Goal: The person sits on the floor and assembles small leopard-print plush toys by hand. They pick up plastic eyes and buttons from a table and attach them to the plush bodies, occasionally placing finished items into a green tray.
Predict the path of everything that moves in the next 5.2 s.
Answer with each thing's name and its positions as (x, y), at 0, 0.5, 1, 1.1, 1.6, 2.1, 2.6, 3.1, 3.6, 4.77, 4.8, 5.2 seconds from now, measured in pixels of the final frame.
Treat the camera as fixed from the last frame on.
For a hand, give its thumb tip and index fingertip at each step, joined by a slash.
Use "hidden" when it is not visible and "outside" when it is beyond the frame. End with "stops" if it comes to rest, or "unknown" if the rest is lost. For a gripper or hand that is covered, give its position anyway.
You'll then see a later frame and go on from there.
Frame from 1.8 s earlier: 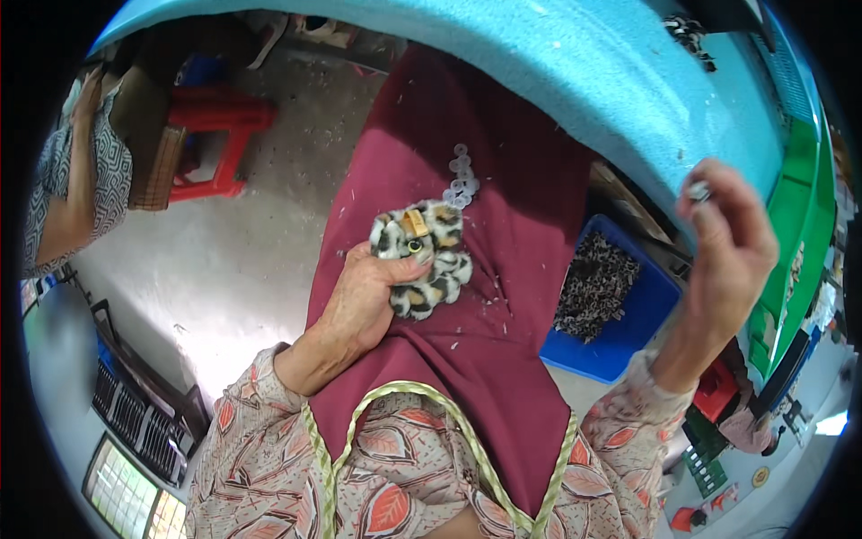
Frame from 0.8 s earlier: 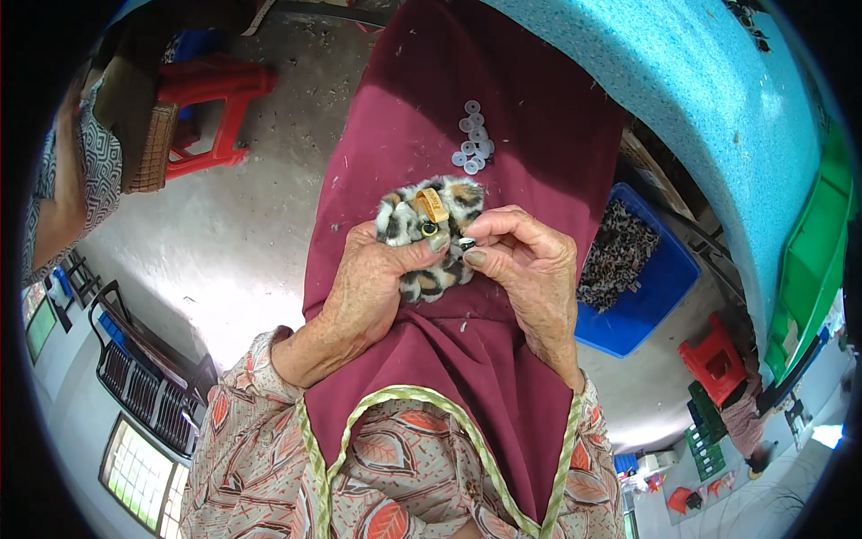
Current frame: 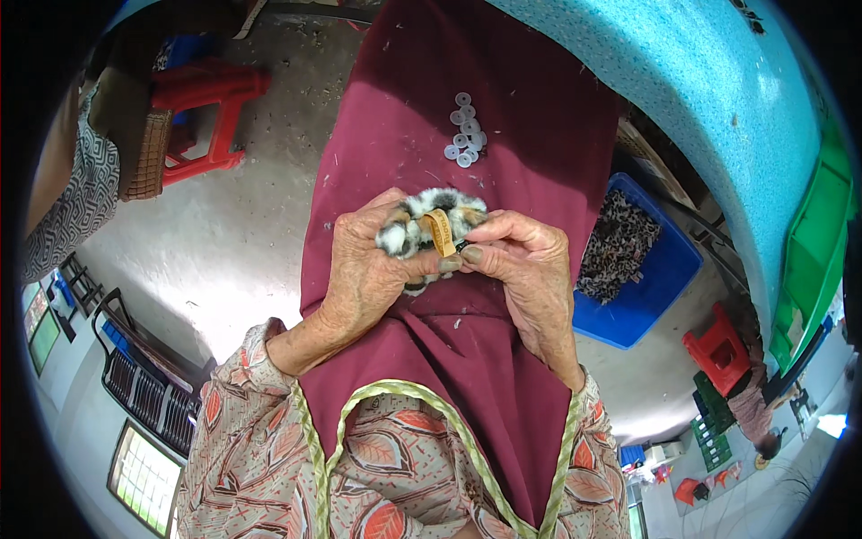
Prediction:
leopard-print plush toy: (431, 236) (439, 240) (434, 219) (430, 221) (424, 252) (422, 340) (409, 334) (395, 329) (400, 323) (413, 339) stops
left hand: (450, 259)/(438, 221) (443, 247)/(437, 225) (439, 240)/(440, 219) (440, 251)/(442, 219) (431, 265)/(441, 228) (426, 352)/(436, 325) (426, 342)/(413, 309) (394, 367)/(405, 323) (399, 333)/(393, 318) (412, 353)/(407, 349) (409, 355)/(405, 350) (417, 357)/(423, 343)
right hand: (467, 250)/(468, 233) (464, 256)/(467, 237) (450, 234)/(454, 227) (458, 236)/(461, 225) (474, 254)/(472, 251) (466, 315)/(473, 316) (451, 322)/(460, 330) (447, 304)/(456, 289) (432, 327)/(442, 323) (437, 343)/(454, 337) (438, 346)/(456, 342) (438, 336)/(460, 344)

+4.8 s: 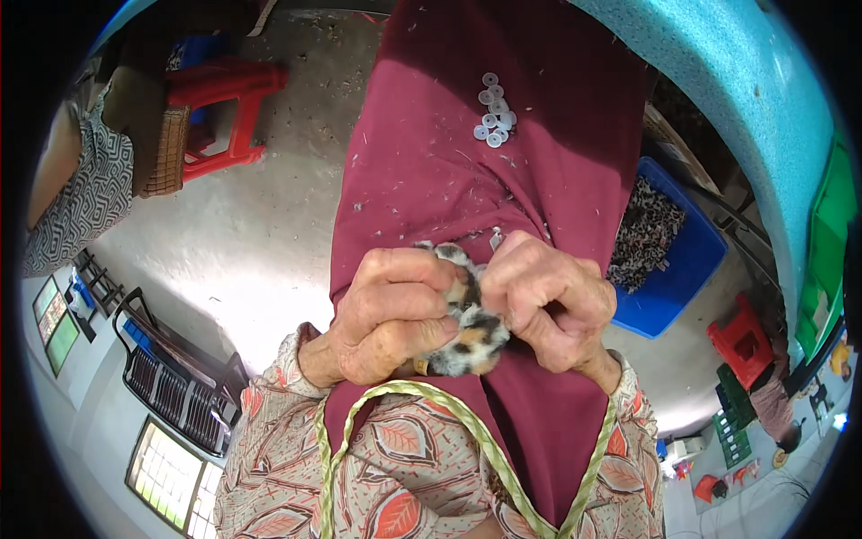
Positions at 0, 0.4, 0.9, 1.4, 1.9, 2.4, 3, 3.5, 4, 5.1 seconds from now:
leopard-print plush toy: (461, 313) (461, 308) (455, 305) (463, 313) (456, 302) (456, 282) (454, 277) (447, 282) (446, 293) (454, 293)
translucent white plastic washer: hidden hidden hidden hidden hidden hidden (496, 136) (505, 141) (474, 248) (472, 266)
left hand: (454, 332)/(453, 324) (463, 334)/(473, 314) (452, 335)/(467, 322) (465, 316)/(450, 306) (463, 319)/(481, 285) (464, 289)/(478, 265) (446, 278)/(474, 268) (455, 292)/(472, 275) (459, 304)/(472, 289) (464, 310)/(481, 303)
right hand: (488, 318)/(507, 313) (489, 307)/(515, 313) (480, 312)/(482, 299) (481, 300)/(492, 287) (483, 315)/(490, 301) (480, 281)/(482, 275) (496, 143)/(495, 129) (505, 148)/(510, 130) (471, 257)/(459, 240) (481, 269)/(475, 255)

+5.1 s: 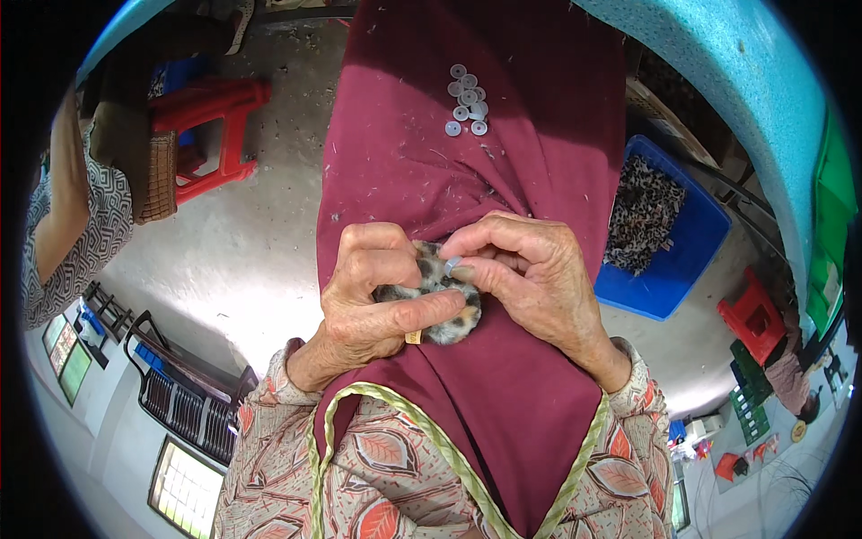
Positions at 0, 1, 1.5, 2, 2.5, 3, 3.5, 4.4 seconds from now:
leopard-print plush toy: (436, 295) (439, 288) (444, 284) (455, 278) (438, 260) (440, 289) (453, 257) (460, 235)
left hand: (449, 312)/(463, 304) (444, 310)/(440, 290) (452, 296)/(442, 275) (454, 269)/(462, 228) (443, 251)/(440, 226) (457, 289)/(449, 260) (453, 249)/(460, 226) (453, 222)/(471, 198)
right hand: (462, 267)/(455, 254) (465, 268)/(454, 259) (465, 257)/(454, 253) (475, 261)/(462, 245) (442, 285)/(476, 244) (455, 287)/(473, 276) (471, 265)/(479, 245) (496, 235)/(490, 217)

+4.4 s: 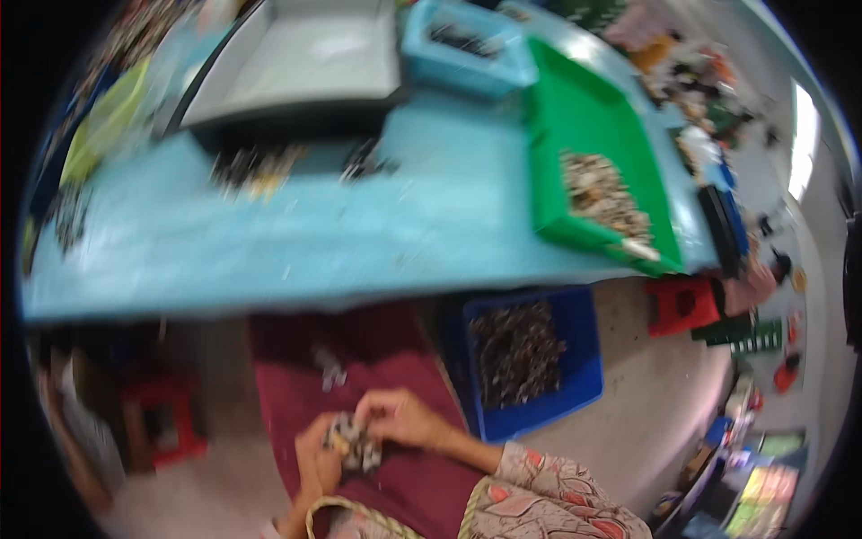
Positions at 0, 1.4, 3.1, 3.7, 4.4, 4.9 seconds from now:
leopard-print plush toy: (352, 442) (350, 436) (357, 457) (356, 452) (356, 453) (326, 437)
plastic toy eye: hidden (355, 423) (377, 440) (378, 435) hidden hidden
left hand: (344, 436)/(348, 420) (316, 419)/(338, 409) (338, 439)/(358, 432) (333, 428)/(361, 428) (339, 434)/(358, 430) (307, 423)/(321, 411)
right hand: (371, 433)/(361, 425) (363, 410)/(355, 402) (343, 421)/(342, 420) (346, 414)/(347, 412) (347, 416)/(347, 414) (432, 184)/(431, 174)

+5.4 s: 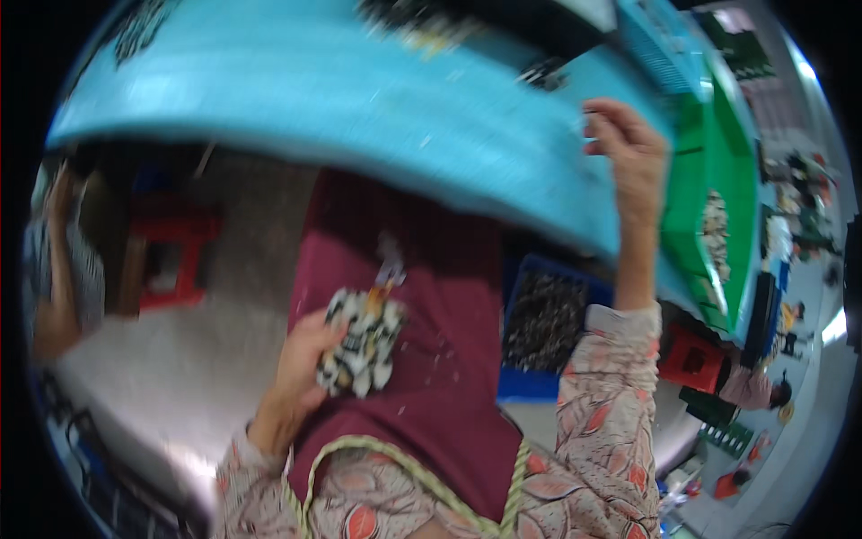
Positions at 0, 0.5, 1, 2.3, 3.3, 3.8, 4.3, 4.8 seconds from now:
leopard-print plush toy: (360, 341) (381, 355) (383, 360) (387, 400) (388, 412) (388, 407) (383, 406) (383, 401)
small black-and-white plastic face piece: (587, 127) (405, 348) (395, 353) hidden hidden hidden hidden hidden
translucent white plastic washer: (389, 278) (389, 278) (389, 278) (389, 278) (387, 282) (380, 375) stops
left hand: (350, 317)/(370, 308) (366, 322)/(389, 325) (380, 327)/(393, 337) (364, 391)/(370, 387) (360, 407)/(372, 398) (365, 402)/(370, 392) (373, 402)/(364, 390) (368, 387)/(372, 367)
right hand: (594, 124)/(590, 111) (413, 352)/(408, 330) (404, 357)/(403, 340) (404, 404)/(396, 389) (388, 287)/(389, 277) (382, 373)/(379, 368) (384, 383)/(376, 376) (389, 382)/(386, 373)

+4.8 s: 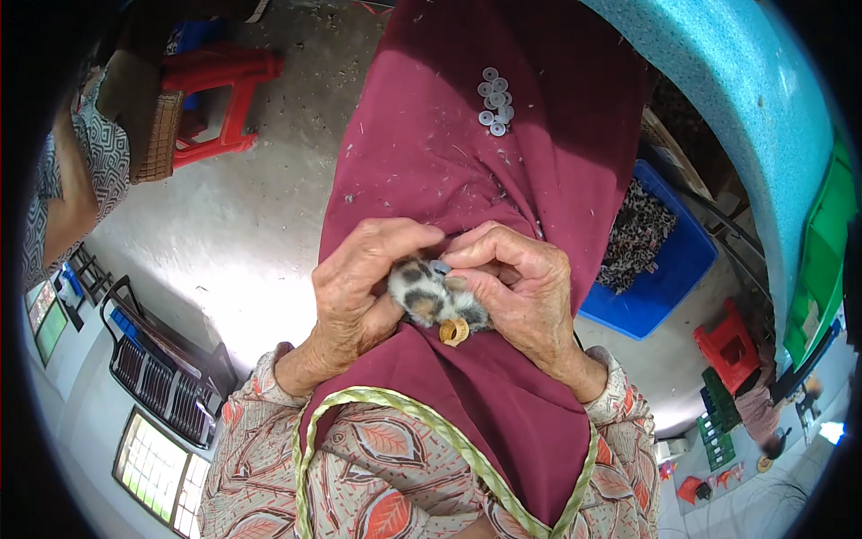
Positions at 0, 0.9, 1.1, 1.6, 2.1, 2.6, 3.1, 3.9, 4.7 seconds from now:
leopard-print plush toy: (439, 296) (465, 292) (464, 283) (549, 318) (843, 242) hidden hidden hidden hidden
eyeless leopard-print plush body: hidden hidden hidden hidden hidden hidden (605, 161) (520, 180) (527, 220)
left hand: (422, 273)/(434, 248) (435, 285)/(440, 259) (400, 277)/(422, 241) (483, 327)/(521, 271) (549, 270)/(558, 239) (544, 179)/(560, 133) (580, 96)/(606, 91) (487, 96)/(511, 105) (496, 167)/(523, 176)
right hand: (454, 273)/(452, 260) (450, 297)/(466, 276) (479, 278)/(475, 262) (574, 268)/(569, 256) unknown

